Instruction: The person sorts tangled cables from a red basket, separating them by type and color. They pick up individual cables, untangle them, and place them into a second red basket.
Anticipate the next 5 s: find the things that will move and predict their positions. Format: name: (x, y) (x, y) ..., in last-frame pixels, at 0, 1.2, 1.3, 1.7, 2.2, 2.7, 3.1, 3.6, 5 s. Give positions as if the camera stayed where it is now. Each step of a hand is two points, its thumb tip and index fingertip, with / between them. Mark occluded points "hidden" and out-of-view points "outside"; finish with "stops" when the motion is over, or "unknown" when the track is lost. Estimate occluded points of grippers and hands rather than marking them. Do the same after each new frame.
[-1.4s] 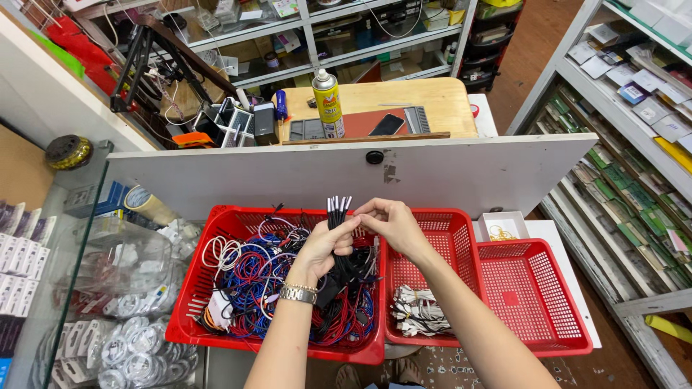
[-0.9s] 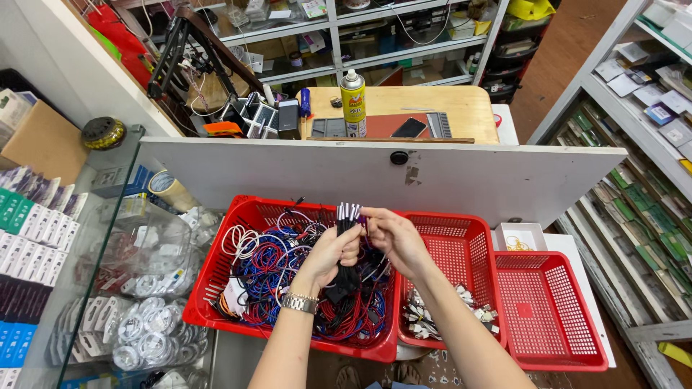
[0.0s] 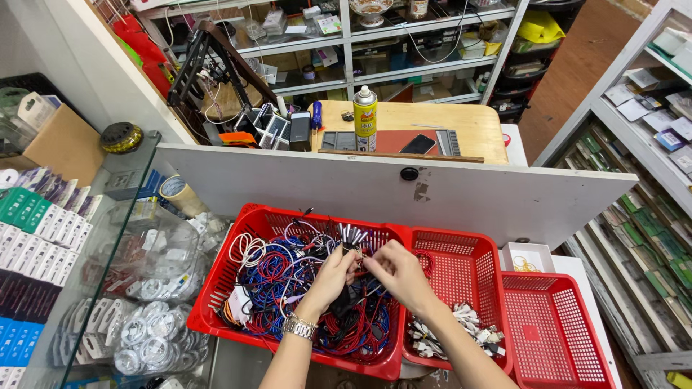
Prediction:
bundle of black cables with silver-white plugs: (349, 268) (349, 274) (348, 275) (353, 269) (365, 276) (361, 252) (380, 253) (431, 314) (465, 339)
left hand: (353, 252)/(358, 260) (360, 259)/(364, 257) (352, 251)/(357, 257) (354, 251)/(361, 242) (376, 278)/(373, 268) (351, 227)/(357, 221) (362, 234)/(370, 228) (434, 293)/(430, 295) (460, 317)/(463, 307)
right hand: (366, 263)/(374, 266) (373, 253)/(384, 226) (375, 262)/(386, 262) (395, 248)/(384, 233) (376, 256)/(376, 241) (358, 277)/(363, 248) (383, 275)/(387, 277) (461, 337)/(451, 333) (475, 311)/(474, 308)

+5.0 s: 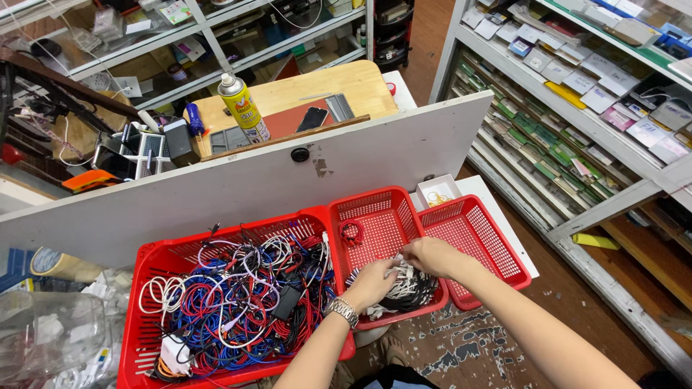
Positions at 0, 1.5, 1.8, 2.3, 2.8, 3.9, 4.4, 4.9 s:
bundle of black cables with silver-white plugs: (404, 292) (360, 311) stops
bunch of short thin black cables: hidden hidden (243, 227) (151, 263) (112, 276) (162, 269) (196, 265) (182, 306)
lilac cable: hidden (225, 253) (228, 252) (241, 312) stops
left hand: (397, 272)/(399, 261) (269, 274)/(255, 265) (244, 235)/(245, 225) (158, 250)/(164, 239) (105, 252)/(118, 242) (170, 257)/(159, 258) (201, 255)/(201, 254) (194, 298)/(203, 296)
right hand: (410, 261)/(409, 258) (261, 210)/(264, 209) (261, 260)/(257, 248) (319, 252)/(300, 227) (224, 271)/(222, 254) (189, 261)/(192, 260) (199, 255)/(182, 242) (264, 218)/(274, 228)

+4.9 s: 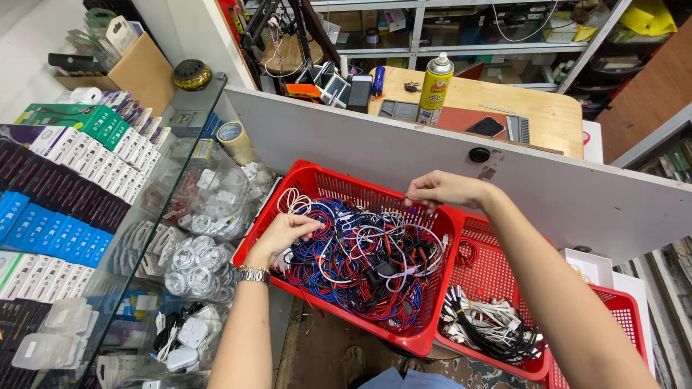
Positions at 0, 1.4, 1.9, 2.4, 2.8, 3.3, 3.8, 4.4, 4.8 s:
bunch of short thin black cables: (306, 227) (332, 218) (257, 220) (322, 223) (320, 215) (313, 204) (287, 198) (243, 230) (301, 233)
left hand: (318, 226)/(323, 229) (340, 227)/(332, 197) (261, 217)/(270, 214) (319, 208)/(323, 215) (312, 196)/(329, 192) (304, 188)/(322, 185) (274, 181)/(286, 184) (235, 217)/(248, 226) (296, 217)/(305, 225)
right hand: (409, 195)/(410, 207) (347, 215)/(341, 208) (348, 275)/(353, 273) (351, 171)/(340, 177) (348, 218)/(350, 221) (353, 249)/(353, 256) (336, 226)/(325, 235) (367, 296)/(367, 294) (367, 232)/(374, 229)

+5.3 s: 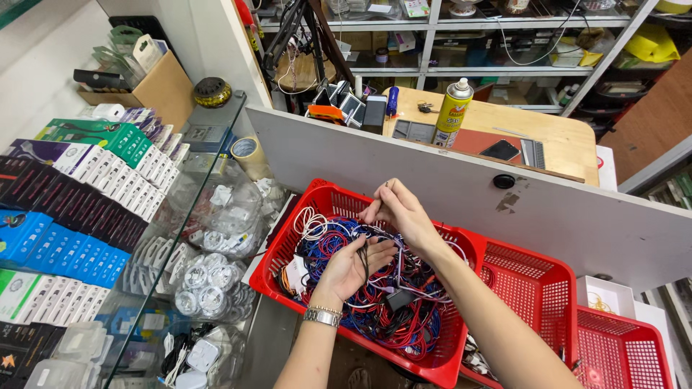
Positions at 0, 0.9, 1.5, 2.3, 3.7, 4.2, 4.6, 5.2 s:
bunch of short thin black cables: (364, 255) (335, 237) (311, 237) (333, 247) (340, 235) (305, 229) (254, 230) (335, 251)
lilac cable: (409, 279) (420, 242) (410, 237) (420, 247) (399, 267) stops
left hand: (361, 235)/(376, 240) (334, 217)/(342, 227) (313, 216)/(319, 228) (337, 239)/(348, 249) (340, 220)/(350, 231) (306, 214)/(316, 225) (252, 214)/(262, 221) (336, 235)/(340, 245)
right hand: (385, 187)/(377, 197) (390, 250)/(380, 265) (407, 205)/(397, 212) (376, 221)/(385, 245) (355, 245)/(357, 260) (363, 275)/(361, 293) (367, 298)/(372, 313) (391, 226)/(387, 223)

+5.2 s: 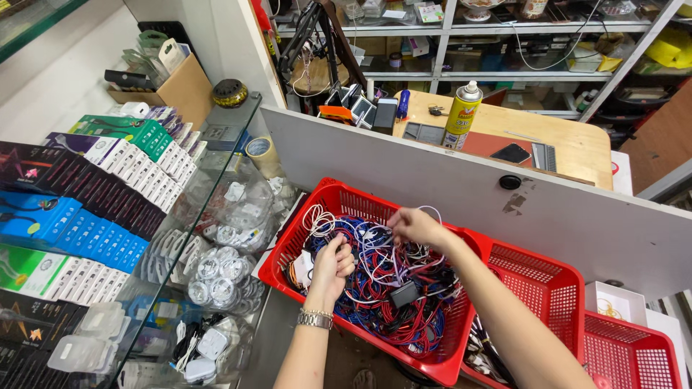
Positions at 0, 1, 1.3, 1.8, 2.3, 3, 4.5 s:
bunch of short thin black cables: (337, 251) (332, 244) (332, 243) (372, 231) (354, 240) (327, 250) (350, 237)
left hand: (338, 235)/(343, 245) (339, 234)/(349, 235) (338, 234)/(349, 236) (380, 221)/(394, 225) (354, 223)/(363, 228) (332, 238)/(342, 245) (363, 233)/(368, 248)
right hand: (393, 229)/(389, 226) (410, 252)/(407, 251) (411, 252)/(410, 247) (430, 173)/(431, 180) (423, 182)/(424, 184) (393, 235)/(382, 228) (420, 220)/(410, 221)

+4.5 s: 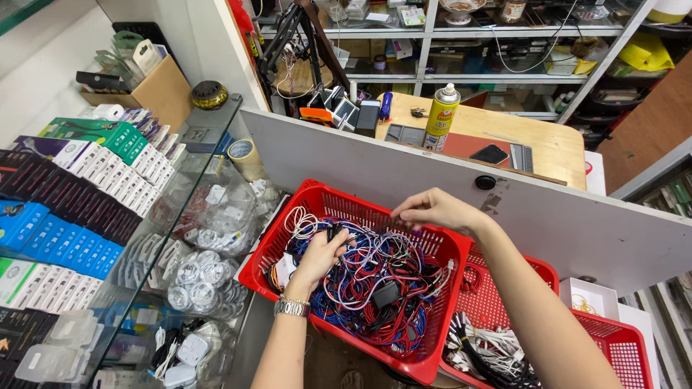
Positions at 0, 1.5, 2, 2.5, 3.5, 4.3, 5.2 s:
bunch of short thin black cables: (333, 234) (345, 231) (342, 240) (355, 238) (347, 228) (302, 223) (367, 237)
left hand: (346, 231)/(352, 246) (357, 224)/(363, 233) (352, 228)/(354, 231) (372, 249)/(377, 246) (363, 231)/(370, 230) (315, 207)/(324, 207) (368, 215)/(381, 225)
right hand: (402, 217)/(392, 218) (390, 202)/(391, 204) (401, 201)/(397, 200) (403, 250)/(411, 238) (389, 186)/(383, 179) (417, 233)/(402, 234) (370, 229)/(370, 226)

